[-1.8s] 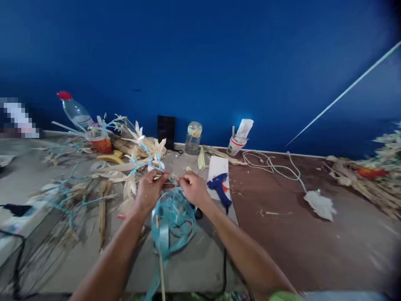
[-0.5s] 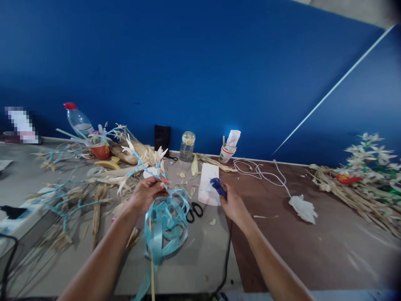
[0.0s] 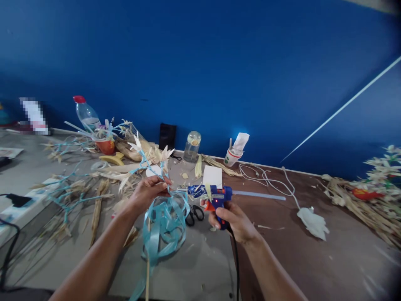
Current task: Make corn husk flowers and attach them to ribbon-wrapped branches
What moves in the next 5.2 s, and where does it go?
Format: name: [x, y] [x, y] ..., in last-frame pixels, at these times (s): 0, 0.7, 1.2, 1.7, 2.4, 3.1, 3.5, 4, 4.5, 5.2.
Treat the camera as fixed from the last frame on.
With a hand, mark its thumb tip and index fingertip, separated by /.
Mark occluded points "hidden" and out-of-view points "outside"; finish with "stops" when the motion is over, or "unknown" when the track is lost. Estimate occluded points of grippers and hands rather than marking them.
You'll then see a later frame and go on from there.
blue hot glue gun: [214, 195] [204, 194] [199, 193] [199, 193] [200, 195] [201, 196] [201, 196] [201, 197] stops
right hand: [216, 209]/[208, 209] [200, 207]/[192, 204] [196, 206]/[190, 205] [194, 207]/[195, 213] [194, 208]/[198, 215] [194, 208]/[198, 218] [194, 211]/[199, 219] [205, 211]/[197, 207] [203, 213]/[196, 218] [202, 212]/[200, 224]

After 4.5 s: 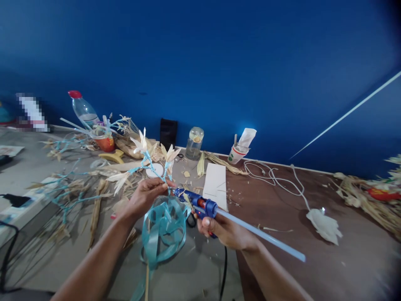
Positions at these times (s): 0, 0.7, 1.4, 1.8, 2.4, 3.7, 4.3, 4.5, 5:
blue hot glue gun: [200, 204] [200, 204] [200, 207] [208, 208] [216, 210] [210, 205] stops
left hand: [168, 185]/[173, 186] [168, 186]/[173, 186] [166, 186]/[171, 185] [166, 184]/[170, 182] [166, 185]/[169, 179] [164, 189]/[168, 181] [167, 191]/[162, 159] [165, 186]/[170, 167] [170, 190]/[176, 174]
right hand: [205, 219]/[198, 222] [204, 218]/[202, 229] [204, 226]/[198, 223] [214, 227]/[210, 220] [218, 225]/[216, 218] [180, 184]/[178, 184] [165, 184]/[172, 188] [168, 184]/[175, 185] [173, 185]/[177, 183]

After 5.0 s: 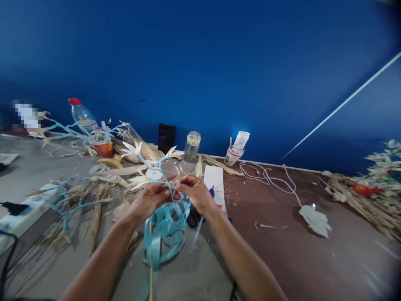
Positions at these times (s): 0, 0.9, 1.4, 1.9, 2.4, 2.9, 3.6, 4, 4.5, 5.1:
ribbon-wrapped branch with corn husk flowers: [160, 169] [169, 166] [171, 163] [173, 164] [170, 162] [170, 163] [185, 164] [190, 165] [195, 166] [185, 161]
left hand: [172, 191]/[176, 177] [175, 189]/[176, 181] [174, 189]/[175, 190] [170, 190]/[173, 191] [168, 188]/[171, 189] [169, 185]/[172, 188] [172, 187]/[164, 166] unknown

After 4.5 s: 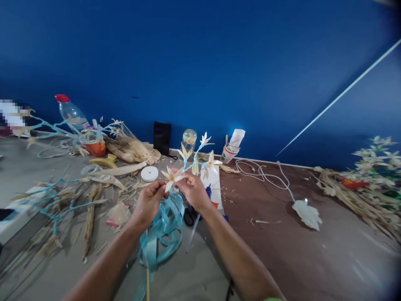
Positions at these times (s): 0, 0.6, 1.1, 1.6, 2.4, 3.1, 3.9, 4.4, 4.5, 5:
ribbon-wrapped branch with corn husk flowers: [191, 165] [181, 160] [181, 160] [178, 159] [178, 159] [178, 159] [167, 159] [150, 166] stops
left hand: [170, 186]/[170, 188] [169, 185]/[169, 185] [174, 189]/[172, 190] [177, 190]/[174, 190] [162, 181]/[163, 178] [166, 186]/[165, 185] [165, 184]/[169, 181] [168, 185]/[170, 182] [167, 184]/[169, 183] [167, 183]/[167, 187]
right hand: [174, 180]/[173, 180] [171, 181]/[173, 177] [174, 184]/[175, 179] [176, 185]/[177, 182] [177, 185]/[180, 181] [178, 183]/[179, 180] [175, 185]/[176, 184] [167, 184]/[167, 190] [170, 181]/[167, 191] [169, 192]/[169, 192]

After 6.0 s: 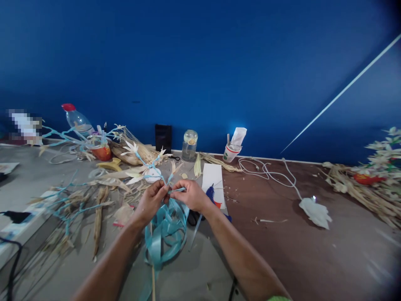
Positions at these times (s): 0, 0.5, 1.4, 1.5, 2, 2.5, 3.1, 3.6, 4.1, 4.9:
ribbon-wrapped branch with corn husk flowers: [154, 167] [147, 173] [159, 165] [155, 165] [143, 170] [159, 165] [150, 165] [168, 158] [160, 162] [151, 165]
tangled light blue ribbon: [167, 227] [167, 229] [164, 237] [164, 237] [165, 232] stops
left hand: [170, 186]/[167, 193] [169, 186]/[168, 194] [168, 185]/[163, 187] [168, 186]/[163, 187] [169, 186]/[164, 192] [169, 184]/[162, 188] [170, 186]/[169, 188] [167, 186]/[170, 183] [173, 187]/[168, 188] [171, 185]/[166, 189]

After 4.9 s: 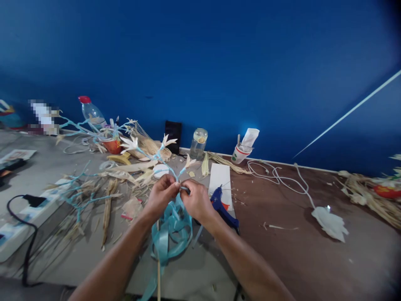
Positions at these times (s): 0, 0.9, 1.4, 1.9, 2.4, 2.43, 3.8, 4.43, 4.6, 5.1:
ribbon-wrapped branch with corn husk flowers: [161, 161] [166, 160] [161, 157] [156, 156] [164, 157] [164, 158] [170, 157] [173, 159] [175, 159] [171, 159]
tangled light blue ribbon: [172, 230] [174, 223] [192, 214] [213, 185] [214, 186] [214, 188] [216, 182] stops
thin wooden stick: [159, 268] [159, 268] [160, 254] [182, 235] [192, 208] stops
left hand: [180, 182]/[175, 186] [179, 182]/[177, 185] [172, 178]/[170, 178] [168, 177]/[167, 176] [172, 180]/[173, 180] [172, 180]/[173, 180] [177, 184]/[176, 185] [178, 185]/[177, 187] stops
right hand: [183, 190]/[178, 192] [185, 180]/[185, 192] [201, 176]/[210, 189] [223, 154]/[220, 156] [208, 179]/[202, 168] [208, 182]/[202, 173] [182, 183]/[183, 194] [181, 187]/[182, 187] [179, 193]/[181, 189] [194, 188]/[188, 189]

